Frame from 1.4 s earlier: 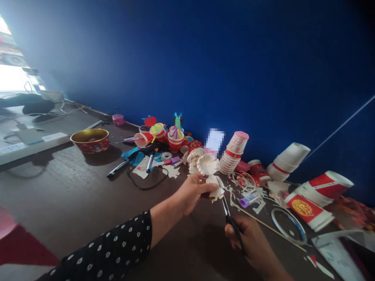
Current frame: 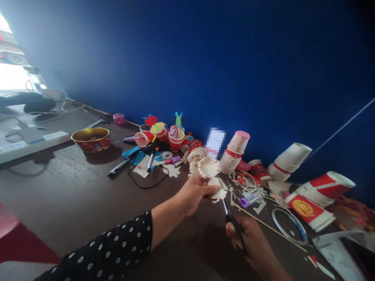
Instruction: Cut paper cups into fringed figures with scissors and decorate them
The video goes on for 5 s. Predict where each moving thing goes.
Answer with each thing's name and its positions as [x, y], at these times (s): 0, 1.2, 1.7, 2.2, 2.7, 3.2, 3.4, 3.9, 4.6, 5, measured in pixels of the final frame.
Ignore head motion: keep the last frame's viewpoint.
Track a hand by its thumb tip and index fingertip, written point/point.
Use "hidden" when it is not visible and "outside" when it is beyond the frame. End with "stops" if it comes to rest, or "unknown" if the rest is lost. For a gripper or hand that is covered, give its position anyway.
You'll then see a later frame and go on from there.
black-handled scissors: [230, 219] [231, 219] [230, 220] [230, 225] [230, 222] [231, 223] [232, 223] [232, 212] [241, 209] [239, 210]
white fringed paper-cup figure: [213, 178] [213, 179] [207, 187] [203, 196] [206, 204] [219, 205] [219, 204] [216, 197] [211, 191] [209, 189]
left hand: [224, 188]/[220, 183] [209, 173]/[214, 174] [209, 182]/[211, 166] [209, 195]/[209, 189] [215, 196]/[211, 193] [220, 192]/[212, 190] [220, 191]/[211, 190] [219, 184]/[212, 186] [212, 183]/[206, 181] [210, 182]/[204, 178]
right hand: [223, 222]/[231, 239] [227, 222]/[233, 236] [225, 226]/[234, 240] [222, 234]/[234, 246] [223, 233]/[234, 245] [220, 225]/[225, 238] [223, 223]/[228, 240] [227, 214]/[231, 232] [234, 211]/[240, 224] [232, 214]/[238, 223]

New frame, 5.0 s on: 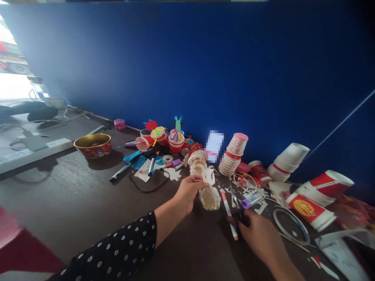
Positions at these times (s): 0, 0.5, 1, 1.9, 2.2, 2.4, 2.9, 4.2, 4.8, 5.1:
white fringed paper-cup figure: [209, 191] [208, 193] [207, 197] [212, 197] [225, 211] [227, 214] [228, 217] [230, 217] [231, 212] [228, 210]
left hand: [210, 185]/[205, 181] [212, 187]/[207, 184] [211, 191]/[208, 186] [215, 194]/[210, 185] [226, 212]/[224, 200] [228, 214]/[228, 207] [231, 217]/[231, 212] [224, 218]/[225, 223] [228, 212]/[226, 213] [224, 209]/[222, 210]
right hand: [233, 216]/[240, 225] [238, 216]/[246, 224] [236, 222]/[241, 219] [238, 209]/[238, 213] [228, 213]/[226, 207] [229, 212]/[225, 210] [231, 213]/[230, 220] [229, 216]/[228, 219] [230, 211]/[227, 215] [233, 212]/[229, 213]

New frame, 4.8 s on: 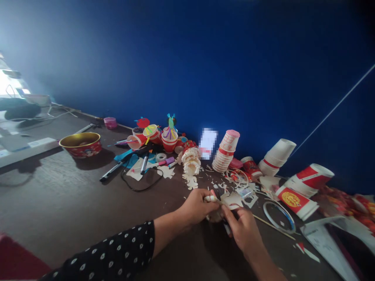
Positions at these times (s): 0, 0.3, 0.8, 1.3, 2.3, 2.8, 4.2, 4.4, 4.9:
white fringed paper-cup figure: [223, 206] [220, 205] [221, 208] [219, 206] [218, 205] [221, 193] [212, 218] [214, 223] [214, 227]
left hand: [220, 206]/[217, 207] [216, 204]/[214, 205] [219, 207]/[215, 209] [219, 207]/[214, 210] [221, 208]/[218, 198] [218, 194]/[216, 195] [215, 194]/[216, 194] [217, 197]/[218, 200] [218, 201]/[222, 201]
right hand: [222, 205]/[219, 210] [224, 206]/[220, 207] [222, 204]/[220, 210] [222, 205]/[218, 204] [225, 204]/[222, 204] [228, 202]/[225, 197] [221, 208]/[220, 200] stops

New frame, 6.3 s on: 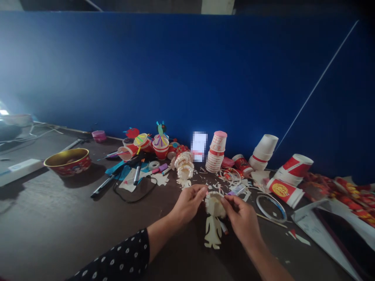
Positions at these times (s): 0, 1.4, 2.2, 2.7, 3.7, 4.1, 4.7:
white fringed paper-cup figure: [214, 219] [212, 206] [190, 182] [185, 177] stops
left hand: [209, 190]/[211, 191] [213, 204]/[212, 197] [188, 183]/[187, 179] [180, 177]/[179, 172] [182, 183]/[181, 176] [185, 184]/[179, 168] [188, 192]/[184, 170]
right hand: [221, 199]/[220, 201] [220, 198]/[219, 197] [223, 196]/[221, 196] [224, 196]/[222, 196] [223, 198]/[221, 196] [221, 200]/[220, 197] [212, 216]/[208, 214]

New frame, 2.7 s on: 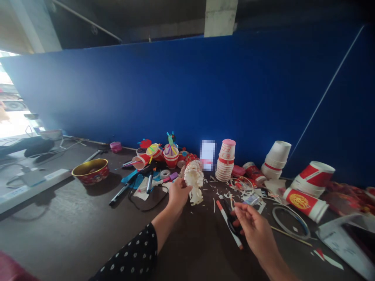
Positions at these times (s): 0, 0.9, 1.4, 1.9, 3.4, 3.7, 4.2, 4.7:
left hand: [190, 186]/[189, 181] [193, 193]/[191, 185] [195, 193]/[189, 177] [198, 201]/[194, 179] [206, 192]/[204, 176] [205, 192]/[204, 178] [205, 192]/[204, 178] [222, 187]/[225, 170]
right hand: [236, 207]/[234, 206] [235, 209]/[233, 206] [234, 211]/[232, 208] [224, 229]/[221, 226] unknown

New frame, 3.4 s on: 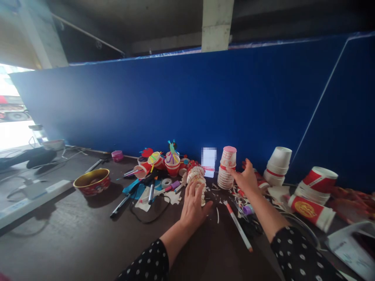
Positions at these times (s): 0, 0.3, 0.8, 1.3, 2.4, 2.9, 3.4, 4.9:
white paper cup with red print: [229, 158] [229, 158] [229, 157] [226, 158] [226, 158] [233, 150] [248, 186] [231, 198]
pink round cap: [230, 149] [230, 149] [231, 150] [228, 150] [228, 150] [236, 141] [256, 180] [243, 193]
left hand: [209, 201]/[206, 184] [208, 201]/[207, 186] [208, 201]/[207, 187] [225, 195]/[227, 177] [234, 192]/[231, 175] [234, 193]/[231, 175] [244, 209]/[234, 177] [230, 209]/[223, 193]

